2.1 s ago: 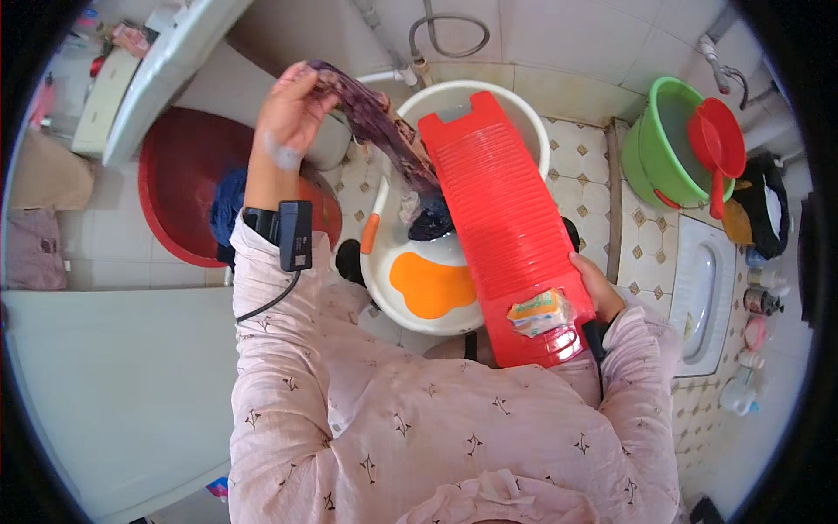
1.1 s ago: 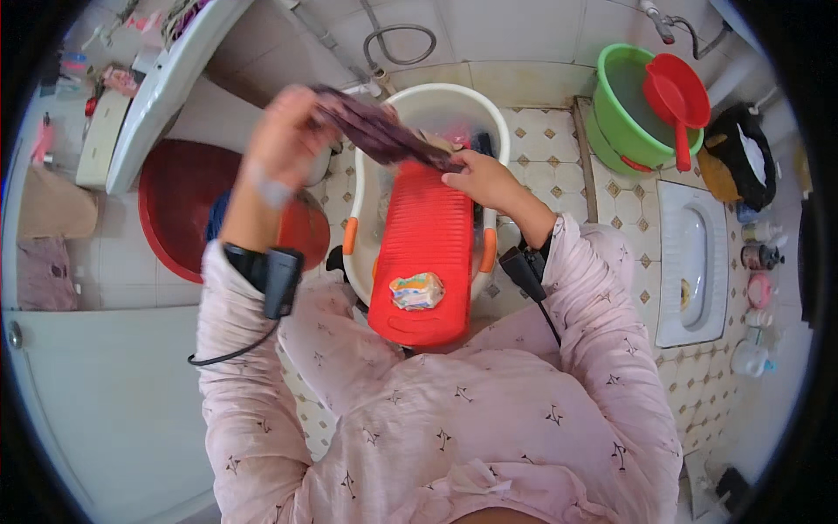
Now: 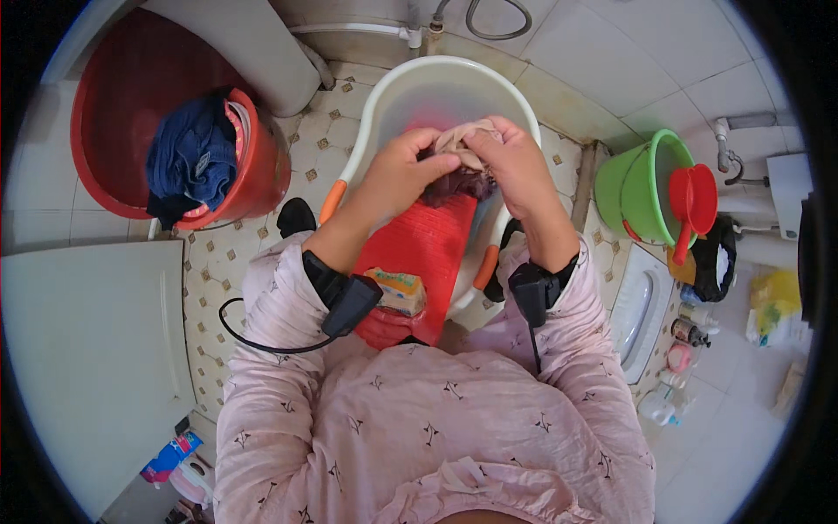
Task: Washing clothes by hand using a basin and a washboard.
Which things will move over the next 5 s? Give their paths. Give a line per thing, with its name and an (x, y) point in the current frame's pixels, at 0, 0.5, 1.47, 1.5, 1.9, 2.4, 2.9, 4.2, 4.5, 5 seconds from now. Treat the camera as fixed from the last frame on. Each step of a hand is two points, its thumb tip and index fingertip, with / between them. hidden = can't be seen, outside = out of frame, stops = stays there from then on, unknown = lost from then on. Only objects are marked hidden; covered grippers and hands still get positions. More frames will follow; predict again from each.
purple floral garment with beige trim: (458, 164) (413, 156) (459, 164) (462, 164) (422, 188) (437, 181) (432, 156) (454, 154) (465, 151) (463, 150)
left hand: (451, 167)/(451, 137) (385, 108)/(406, 100) (430, 177)/(438, 152) (428, 172)/(437, 151) (425, 150)/(432, 151) (389, 163)/(396, 144) (359, 95)/(360, 84) (395, 134)/(391, 120) (398, 141)/(401, 136) (394, 115)/(420, 123)
right hand: (467, 134)/(457, 129) (415, 201)/(420, 182) (495, 108)/(469, 111) (497, 108)/(470, 111) (431, 192)/(426, 169) (490, 146)/(484, 134) (499, 136)/(496, 141) (550, 106)/(525, 96) (567, 108)/(542, 93) (555, 104)/(526, 89)

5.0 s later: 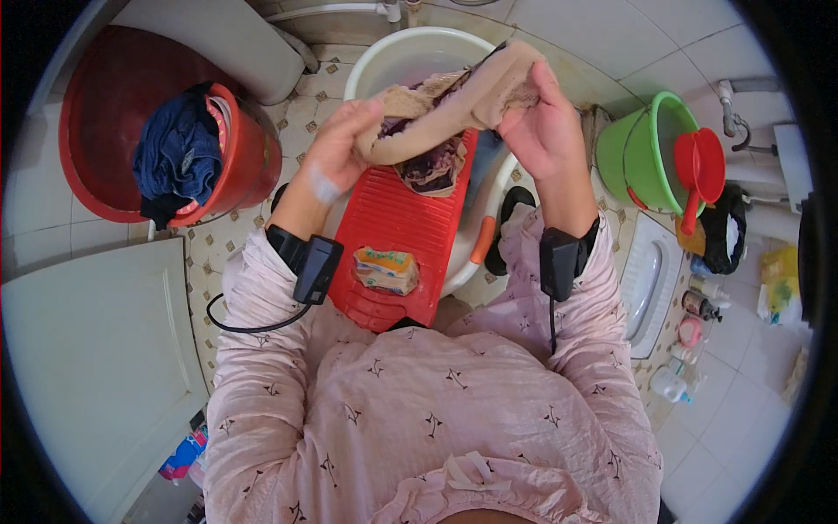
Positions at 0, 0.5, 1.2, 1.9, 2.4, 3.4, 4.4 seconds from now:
purple floral garment with beige trim: (443, 118) (448, 102) (585, 74) (460, 130) (441, 139) (441, 165) (428, 173)
left hand: (365, 87)/(396, 94) (338, 63)/(383, 54) unknown
right hand: (540, 63)/(507, 49) (576, 56)/(543, 30) (710, 118)/(686, 68) (463, 188)/(452, 184) (444, 176)/(445, 170) (470, 152)/(483, 155) (402, 276)/(391, 247)

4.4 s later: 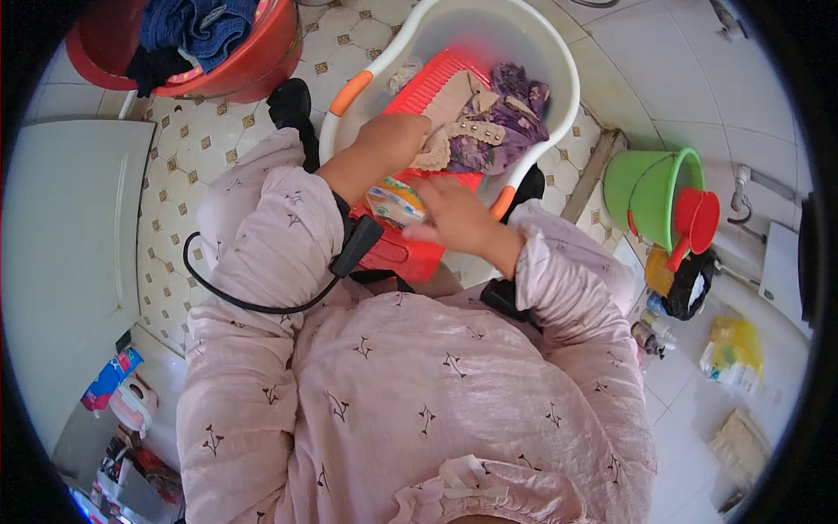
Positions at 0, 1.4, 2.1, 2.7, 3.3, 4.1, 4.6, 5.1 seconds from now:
purple floral garment with beige trim: (482, 124) (480, 127) (485, 112) (462, 145) (478, 112) (491, 113) (473, 136) (472, 138)
soap bar in colorful wrapper: (397, 202) (493, 86) (451, 118) (460, 109) (437, 134) (431, 126) (469, 86) (484, 103)
left hand: (415, 139)/(421, 132) (430, 179)/(434, 176) (413, 187)/(410, 186) (422, 211)/(423, 192) (424, 196)/(425, 185) (405, 172)/(402, 174) (397, 175)/(397, 176) (396, 189)/(398, 182)
right hand: (416, 220)/(415, 185) (489, 116)/(488, 97) (467, 142)/(449, 118) (474, 139)/(456, 121) (458, 151)/(440, 132) (451, 143)/(433, 122) (459, 123)/(444, 99) (478, 135)/(467, 109)

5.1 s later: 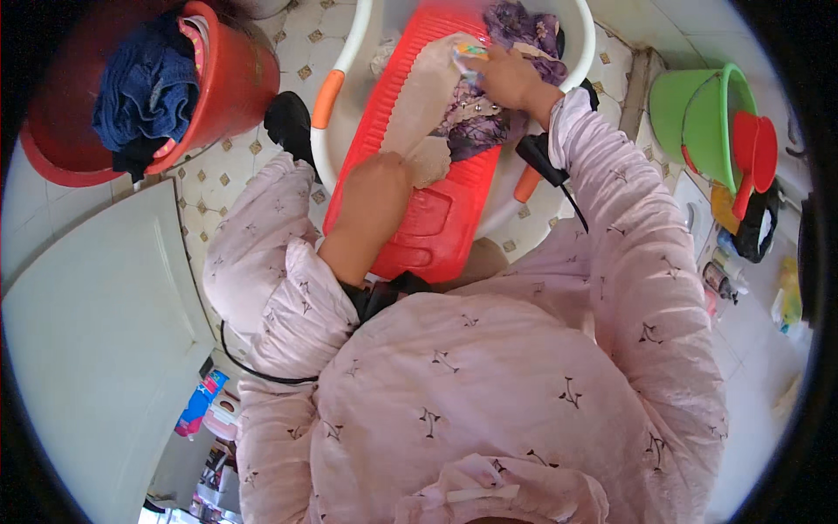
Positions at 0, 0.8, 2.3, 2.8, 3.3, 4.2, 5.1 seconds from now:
purple floral garment with beige trim: (465, 105) (462, 77) (454, 108) (478, 113) (494, 80) (498, 66) (542, 57)
soap bar in colorful wrapper: (469, 56) (421, 212) stops
left hand: (400, 185)/(401, 176) (361, 190)/(360, 159) (433, 194)/(432, 159) (433, 194)/(430, 159) (436, 192)/(431, 161) (424, 160)/(413, 138) outside
right hand: (479, 92)/(456, 67) (450, 121)/(456, 112) (420, 78)/(435, 65) (442, 87)/(444, 82) (428, 118)/(428, 117) (447, 87)/(455, 77) outside/(446, 0)

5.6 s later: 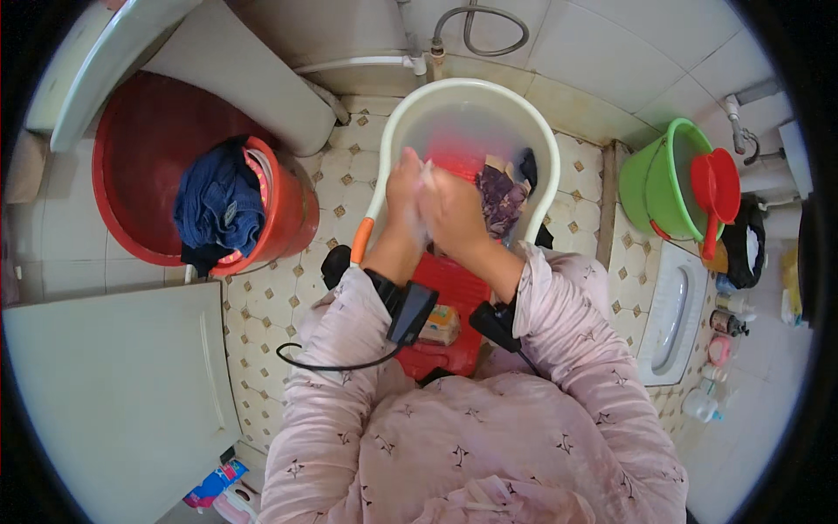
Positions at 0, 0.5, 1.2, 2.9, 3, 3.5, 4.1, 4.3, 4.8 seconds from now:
purple floral garment with beige trim: (491, 199) (473, 211) (431, 206) (472, 202) (495, 191) (526, 112) (486, 198) (469, 210) (492, 108)
left hand: (409, 152)/(430, 159) (451, 177)/(463, 183) (404, 140)/(430, 143) (449, 214)/(441, 159) (472, 217)/(477, 186) (466, 19)/(476, 1) (417, 222)/(424, 214) (395, 250)/(398, 243) (356, 54)/(351, 50)
right hand: (427, 180)/(430, 182) (486, 126)/(468, 135) (421, 189)/(431, 191) (456, 173)/(436, 159) (488, 154)/(462, 133) (607, 100)/(617, 89) (450, 234)/(454, 222) (468, 279)/(472, 272) (582, 88)/(581, 82)

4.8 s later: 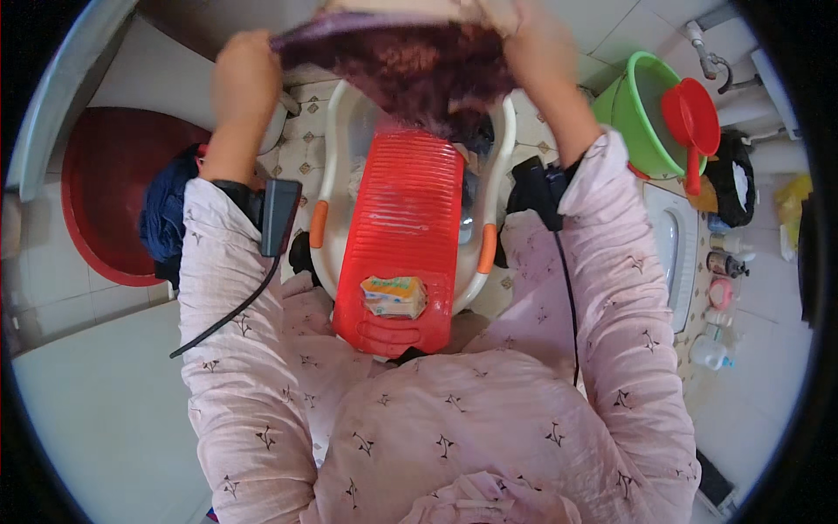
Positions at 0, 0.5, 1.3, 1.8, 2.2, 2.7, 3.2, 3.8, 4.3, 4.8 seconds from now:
purple floral garment with beige trim: (412, 65) (426, 144) (420, 177) (396, 221) (394, 231) (394, 228) (394, 225) (400, 215) (391, 211) (400, 202)
soap bar in colorful wrapper: (393, 296) (393, 296) (384, 296) (435, 223) (425, 155) (417, 147) (415, 216) (461, 173) (443, 172) (452, 149)
left hand: (269, 46)/(265, 43) (332, 174)/(330, 170) (376, 255)/(384, 244) (387, 335)/(385, 323) (380, 342)/(386, 333) (386, 338)/(392, 323) (379, 284)/(372, 268) (369, 286)/(369, 267) (364, 279)/(367, 260) (359, 275)/(365, 254)
right hand: (509, 27)/(509, 23) (447, 178)/(447, 171) (403, 315)/(373, 284) (438, 224)/(425, 212) (427, 170)/(432, 159) (421, 161)/(416, 151) (424, 223)/(427, 211) (454, 161)/(453, 150) (440, 153)/(436, 157) (452, 139)/(448, 138)

